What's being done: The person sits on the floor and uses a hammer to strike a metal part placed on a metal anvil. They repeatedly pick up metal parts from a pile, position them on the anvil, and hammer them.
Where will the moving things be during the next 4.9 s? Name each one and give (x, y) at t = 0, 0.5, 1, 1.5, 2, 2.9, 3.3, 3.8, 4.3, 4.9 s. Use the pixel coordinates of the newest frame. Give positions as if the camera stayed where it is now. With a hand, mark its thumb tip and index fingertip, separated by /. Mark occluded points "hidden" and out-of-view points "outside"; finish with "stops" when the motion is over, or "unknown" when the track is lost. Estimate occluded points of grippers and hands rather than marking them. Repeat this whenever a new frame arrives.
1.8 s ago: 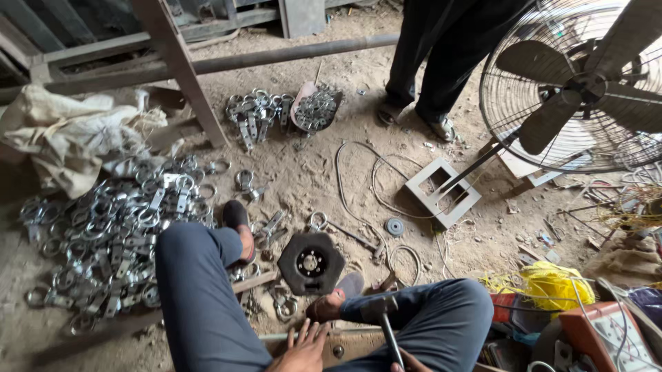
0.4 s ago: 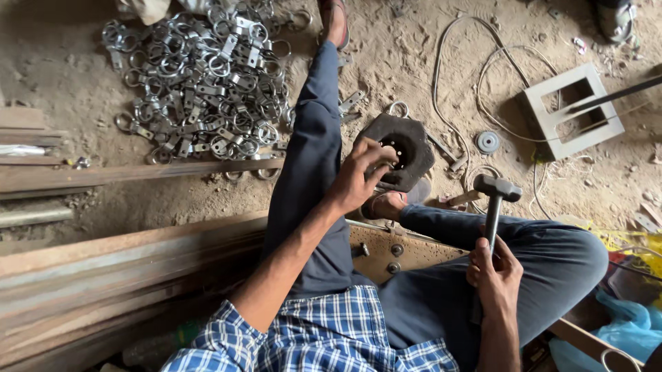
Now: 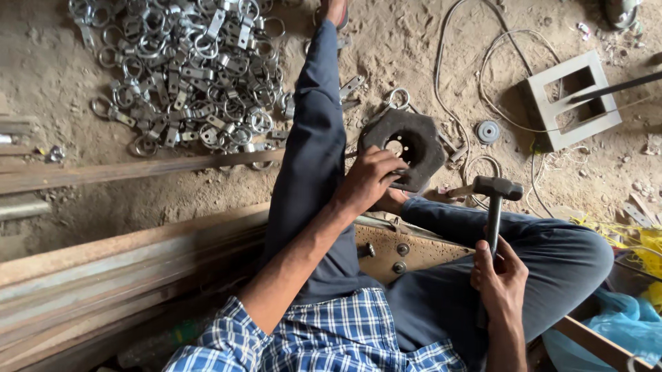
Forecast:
hammer: (493, 222) (456, 202) (453, 196) (430, 203) (423, 202) (466, 230) (489, 204) (487, 110) (458, 124) (474, 120)
small metal plate with hole: (397, 172) (393, 169) (399, 171) (391, 170) (389, 172) (410, 148) (407, 118) (422, 128) (419, 125) (418, 131)
left hand: (400, 179)/(407, 166) (399, 191)/(384, 126) (401, 197)/(385, 129) (397, 193)/(377, 129) (395, 193)/(379, 130) (418, 156)/(417, 149) (428, 119)/(426, 108) (410, 150)/(418, 119) (411, 147)/(418, 116) (408, 146)/(415, 122)
right hand: (480, 244)/(484, 233) (447, 243)/(466, 208) (447, 239)/(457, 206) (426, 241)/(433, 205) (426, 241)/(429, 209) (449, 270)/(471, 239) (475, 245)/(501, 211) (486, 158)/(495, 119) (474, 143)/(478, 111) (471, 152)/(477, 117)

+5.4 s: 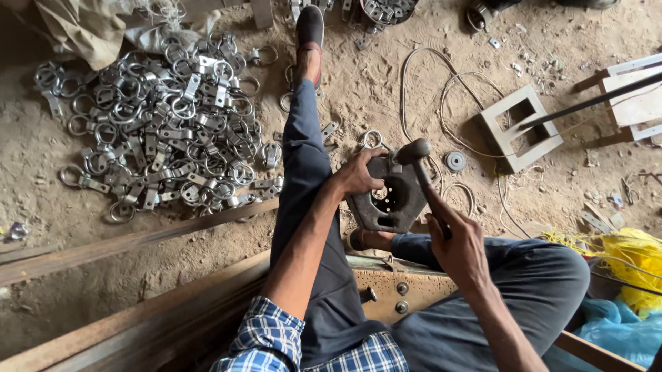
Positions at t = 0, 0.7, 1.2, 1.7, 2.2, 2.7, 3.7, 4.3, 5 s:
hammer: (425, 184) (424, 180) (423, 187) (417, 194) (457, 220) (501, 264) (481, 260) (430, 206) (392, 201)
small metal plate with hole: (393, 165) (395, 169) (394, 172) (391, 171) (394, 168) (382, 165) (381, 164) (386, 171) (326, 146)
small metal plate with hole: hidden hidden hidden hidden hidden (346, 151) (368, 165) (370, 171) (323, 142)
left hand: (383, 186)/(388, 154) (385, 186)/(391, 157) (382, 186)/(390, 160) (383, 189)/(389, 155) (390, 165)/(383, 157) (364, 156)/(365, 148) (376, 180)/(373, 152) (383, 188)/(384, 160) (323, 136)/(329, 131)
right hand: (429, 217)/(431, 184) (430, 208)/(430, 176) (429, 220)/(430, 187) (419, 224)/(421, 192) (454, 256)/(466, 224) (490, 298)/(509, 269) (473, 294)/(490, 262) (429, 240)/(438, 208) (397, 232)/(395, 203)

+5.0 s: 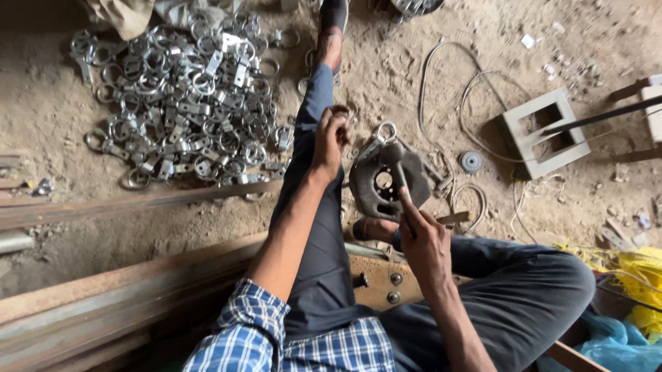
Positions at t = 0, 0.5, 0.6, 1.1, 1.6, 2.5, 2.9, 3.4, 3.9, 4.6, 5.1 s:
hammer: (401, 184) (408, 208) (402, 205) (399, 204) (400, 214) (394, 211) (392, 209) (394, 192) (389, 190) (403, 192) (411, 197)
small metal plate with hole: (343, 126) (366, 127) (355, 127) (343, 118) hidden hidden hidden hidden (586, 284) hidden hidden
small metal plate with hole: (340, 122) (362, 127) (352, 125) (342, 115) hidden hidden hidden hidden (592, 282) hidden hidden
pink scoop of metal plates: (416, 5) (416, 5) (416, 5) (416, 5) outside stops
left hand: (341, 116)/(347, 112) (376, 128)/(374, 121) (358, 117)/(353, 113) (352, 103)/(346, 109) outside (357, 144)/(355, 137) (361, 142)/(356, 138) (338, 125)/(339, 125) (611, 292)/(635, 276) outside outside
right hand: (402, 215)/(404, 186) (405, 244)/(416, 210) (401, 244)/(409, 210) (403, 244)/(407, 209) (403, 253)/(408, 217) (393, 250)/(432, 209) (393, 249)/(416, 201) (394, 231)/(407, 192) (386, 227)/(409, 194) (400, 227)/(410, 198) (407, 230)/(422, 199)

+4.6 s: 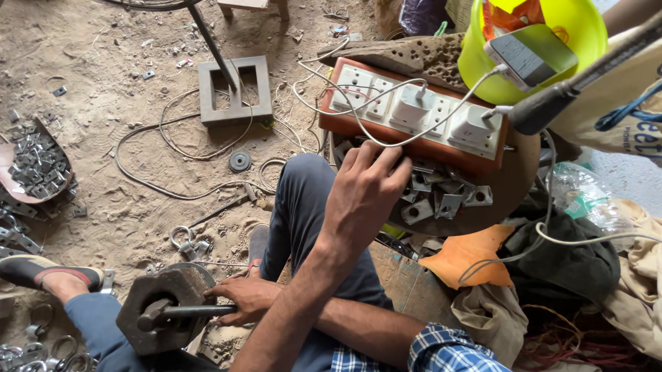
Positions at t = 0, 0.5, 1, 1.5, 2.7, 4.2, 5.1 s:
hammer: (188, 311) (188, 313) (189, 315) (178, 322) (188, 323) (182, 308) (168, 301)
left hand: (392, 177)/(400, 162) (371, 218)/(371, 198) (164, 341)/(155, 328) (158, 342)/(150, 345) (145, 342)/(133, 337) (170, 325)/(162, 324) (189, 331)/(176, 327)
right hand: (218, 326)/(208, 292) (218, 327)/(202, 293) (223, 325)/(192, 306) (208, 335)/(182, 313) (214, 336)/(189, 314) (210, 319)/(183, 301) (200, 312)/(172, 302)

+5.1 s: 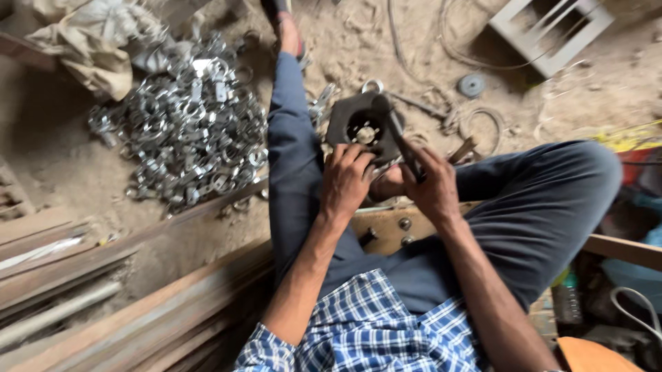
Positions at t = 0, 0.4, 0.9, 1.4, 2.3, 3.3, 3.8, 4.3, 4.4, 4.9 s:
hammer: (398, 134) (395, 132) (404, 125) (422, 125) (422, 125) (400, 143) (403, 143) (403, 140) (404, 141) (398, 139)
steel bolt punch: (368, 236) (368, 236) (370, 218) (371, 160) (353, 162) (361, 174) (360, 170) (364, 177) (365, 177) (358, 160)
left hand: (371, 168)/(371, 156) (366, 236)/(360, 216) (367, 227)/(359, 208) (379, 172)/(372, 156) (363, 171)/(358, 159) (371, 173)/(367, 164) (367, 169)/(362, 154) (356, 180)/(373, 155) (355, 175)/(375, 153) (362, 164)/(362, 147)
right hand: (401, 167)/(403, 139) (399, 168)/(400, 132) (405, 168)/(408, 128) (413, 172)/(417, 132) (410, 168)/(414, 133) (400, 177)/(405, 145) (399, 173)/(406, 142) (403, 175)/(407, 139) (404, 174)/(408, 140) (396, 174)/(400, 142)

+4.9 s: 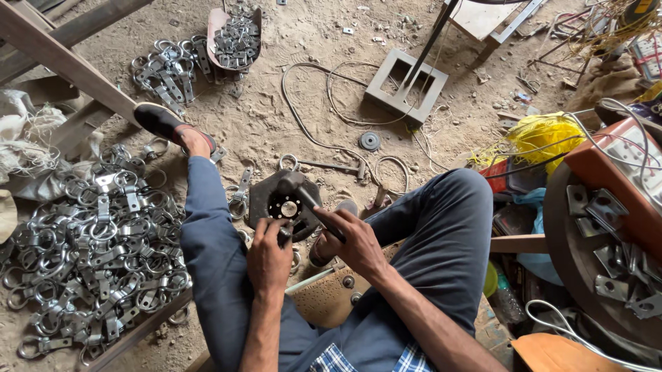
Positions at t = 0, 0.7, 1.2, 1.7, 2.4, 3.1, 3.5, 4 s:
hammer: (312, 205) (301, 215) (304, 217) (303, 218) (303, 226) (303, 226) (303, 226) (299, 220)
steel bolt punch: (284, 234) (257, 237) (259, 235) (260, 235) (256, 238) (275, 234) (261, 236) (247, 239)
left hand: (291, 235)/(286, 220) (270, 227)/(264, 223) (271, 227)/(265, 222) (272, 228)/(266, 223) (269, 230)/(263, 225) (290, 227)/(284, 222) (275, 228)/(268, 221) (245, 234)/(246, 222)
right hand: (324, 235)/(316, 206) (337, 250)/(308, 221) (340, 235)/(308, 205) (350, 239)/(316, 205) outside/(237, 358) (233, 254)/(201, 224) (249, 266)/(220, 236) (314, 237)/(313, 211)

